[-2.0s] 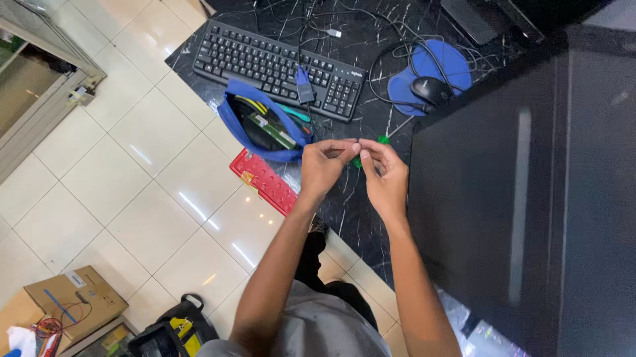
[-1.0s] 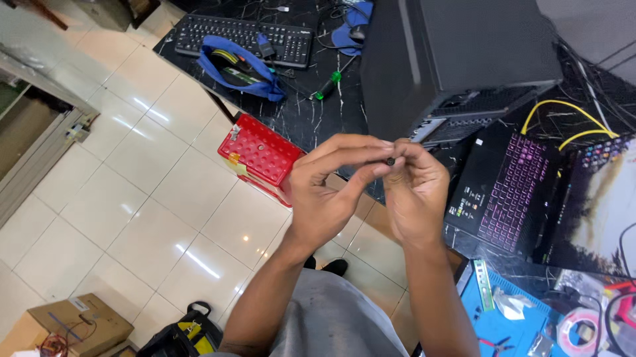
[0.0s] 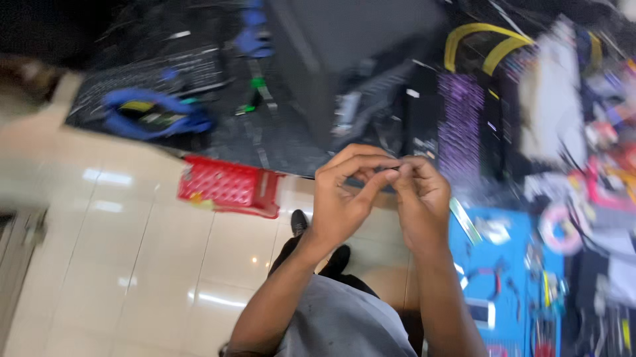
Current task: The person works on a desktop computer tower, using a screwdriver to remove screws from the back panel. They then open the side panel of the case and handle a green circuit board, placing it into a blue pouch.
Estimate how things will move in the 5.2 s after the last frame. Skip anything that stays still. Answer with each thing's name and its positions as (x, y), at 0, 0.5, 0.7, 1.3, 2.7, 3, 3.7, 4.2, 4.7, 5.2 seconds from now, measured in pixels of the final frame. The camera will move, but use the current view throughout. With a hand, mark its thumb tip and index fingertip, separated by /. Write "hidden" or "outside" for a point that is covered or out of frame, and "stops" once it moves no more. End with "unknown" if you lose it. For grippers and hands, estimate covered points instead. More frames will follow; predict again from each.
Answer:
black thumbscrew: (397, 167) (474, 278) (464, 291) hidden (440, 134) (370, 104) (350, 101) (356, 115) (361, 163) (416, 208)
left hand: (399, 169)/(398, 158) (473, 280)/(479, 274) (461, 291)/(470, 291) (472, 254)/(483, 251) (422, 138)/(427, 119) (328, 89)/(308, 52) (319, 83)/(310, 46) (346, 130)/(319, 102) (365, 181)/(354, 173) (406, 210)/(402, 203)
right hand: (400, 164)/(390, 167) (477, 277)/(464, 275) (462, 290)/(457, 290) (479, 260)/(486, 261) (444, 140)/(445, 132) (370, 109)/(373, 102) (348, 107)/(350, 101) (356, 120)/(358, 114) (362, 164)/(364, 161) (419, 208)/(419, 204)

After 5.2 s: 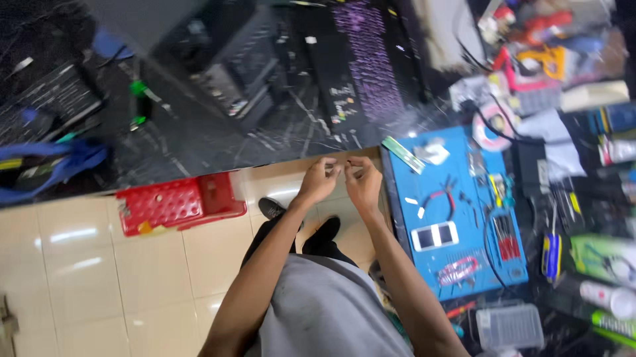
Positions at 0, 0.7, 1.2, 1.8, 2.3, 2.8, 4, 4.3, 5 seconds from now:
black thumbscrew: (348, 164) (429, 172) (289, 3) outside outside outside outside outside outside
left hand: (341, 169)/(336, 163) (419, 174)/(423, 165) (282, 5)/outside (266, 2)/outside outside outside outside outside (248, 0)/outside
right hand: (351, 163)/(350, 158) (431, 172)/(432, 172) (292, 9)/outside (262, 2)/outside (256, 4)/outside outside outside/(268, 16) outside outside

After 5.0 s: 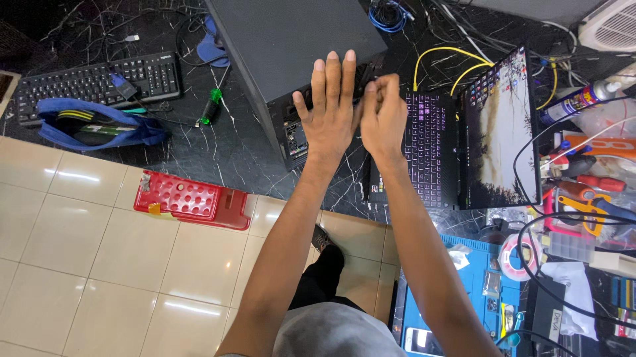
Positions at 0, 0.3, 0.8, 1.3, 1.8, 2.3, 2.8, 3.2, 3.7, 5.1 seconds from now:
black thumbscrew: hidden hidden hidden hidden hidden (450, 287) (458, 299) (382, 234) (333, 192) (341, 138)
left hand: (364, 86)/(348, 56) (368, 85)/(350, 54) (346, 161)/(344, 130) (382, 274)/(380, 258) (408, 312)/(410, 303) (397, 300)/(399, 290) (451, 298)/(461, 285) (378, 235)/(379, 223) (337, 193)/(337, 189) (336, 175)/(329, 149)
right hand: (372, 84)/(373, 88) (378, 81)/(367, 113) (386, 88)/(358, 118) (410, 260)/(397, 259) (430, 288)/(438, 288) (448, 282)/(450, 286) (461, 301)/(468, 300) (383, 242)/(389, 239) (332, 197)/(333, 191) (341, 136)/(339, 140)

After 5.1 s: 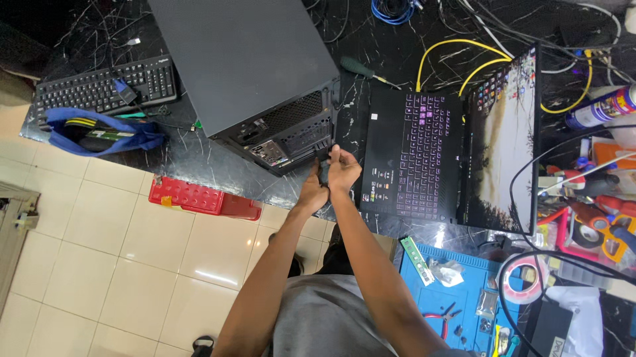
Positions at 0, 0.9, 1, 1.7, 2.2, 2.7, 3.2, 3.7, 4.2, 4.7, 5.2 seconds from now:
green and black screwdriver: (198, 124) (198, 124) (198, 124) (198, 124) (198, 124) (198, 124) (198, 124) (198, 124) (198, 124) (178, 93) (203, 98)
left hand: (325, 188)/(320, 160) (326, 189)/(319, 161) (326, 189)/(318, 162) (326, 190)/(319, 163) (324, 189)/(320, 163) (322, 188)/(319, 162) (325, 189)/(322, 169) (312, 193)/(314, 178) (246, 195)/(247, 191) (197, 123)/(180, 111) (223, 113)/(203, 104)
right hand: (335, 145)/(334, 149) (342, 142)/(329, 158) (341, 146)/(329, 159) (338, 146)/(331, 157) (339, 150)/(331, 158) (338, 148)/(331, 158) (340, 148)/(334, 157) (327, 169)/(321, 179) (255, 203)/(258, 210) (228, 165)/(231, 170) (215, 145)/(220, 147)

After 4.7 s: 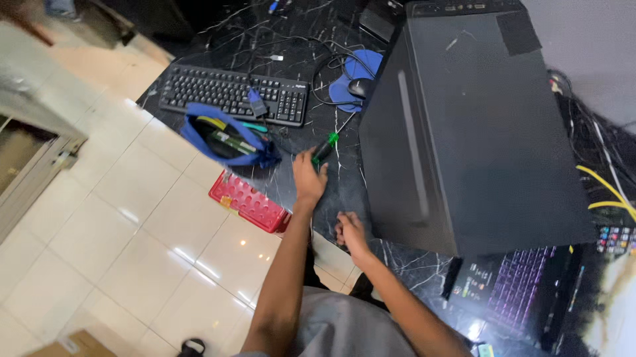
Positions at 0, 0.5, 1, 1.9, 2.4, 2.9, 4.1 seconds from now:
green and black screwdriver: (332, 139) (332, 137) (328, 119) (338, 220) (387, 331) outside outside
left hand: (326, 164)/(314, 148) (342, 156)/(324, 140) (385, 93)/(374, 69) (347, 226)/(335, 209) outside/(396, 328) outside outside
right hand: (339, 214)/(339, 218) (337, 192)/(338, 193) (355, 213)/(353, 214) (372, 279)/(371, 275) (386, 332)/(385, 323) outside outside

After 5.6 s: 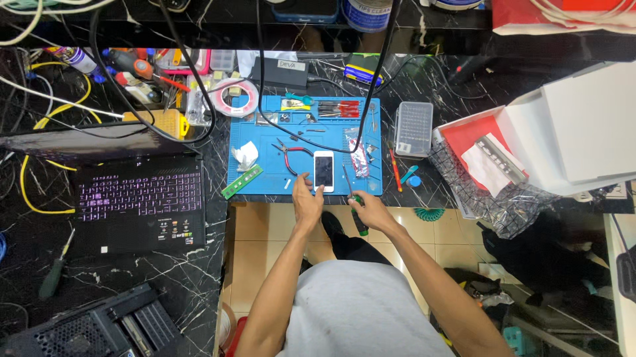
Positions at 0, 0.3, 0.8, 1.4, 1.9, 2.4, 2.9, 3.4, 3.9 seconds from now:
green and black screwdriver: (355, 199) (356, 197) (351, 192) (354, 190) (345, 190) (335, 190) (292, 193) (282, 199) (275, 201)
small metal screw: hidden hidden hidden hidden hidden (278, 150) (252, 171) (234, 180) (229, 180)
left hand: (322, 188)/(308, 174) (323, 188)/(308, 173) (334, 184)/(311, 168) (317, 172)/(309, 162) (280, 156)/(275, 151) (275, 152)/(278, 151) (252, 173)/(255, 169) (234, 180)/(238, 178) (227, 180)/(233, 179)
right hand: (348, 201)/(351, 194) (349, 198)/(352, 191) (344, 192)/(349, 186) (347, 190)/(349, 184) (338, 193)/(340, 186) (330, 193)/(329, 185) (300, 199)/(282, 186) (287, 205)/(274, 193) (274, 203)/(261, 193)

